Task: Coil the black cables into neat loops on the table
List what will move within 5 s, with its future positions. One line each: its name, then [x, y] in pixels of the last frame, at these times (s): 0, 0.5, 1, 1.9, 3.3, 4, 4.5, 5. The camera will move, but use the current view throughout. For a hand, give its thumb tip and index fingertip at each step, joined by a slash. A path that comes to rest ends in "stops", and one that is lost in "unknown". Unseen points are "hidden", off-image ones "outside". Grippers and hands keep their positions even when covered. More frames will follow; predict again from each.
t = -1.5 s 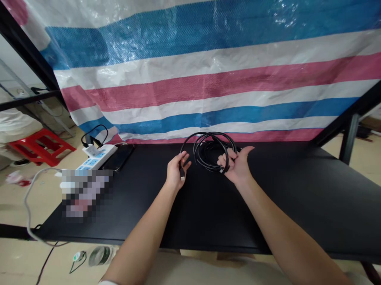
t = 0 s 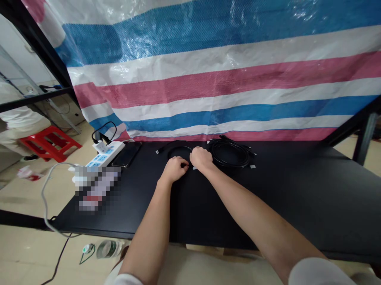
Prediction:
black cable: [230, 154] [230, 154] [230, 154] [230, 154] [225, 145] [212, 142] [221, 138] [222, 141]
left hand: [185, 167]/[191, 165] [188, 167]/[193, 167] [182, 159]/[184, 157] [184, 158]/[187, 157] [197, 158]/[197, 157] [159, 146]/[162, 154] [146, 154]/[151, 159] [147, 147]/[151, 158]
right hand: [190, 154]/[194, 152] [235, 145]/[233, 146] [244, 154]/[246, 156] [247, 155]/[250, 155] [252, 139]/[242, 142] [243, 152]/[242, 154] [276, 142]/[282, 141] [238, 150]/[263, 138]

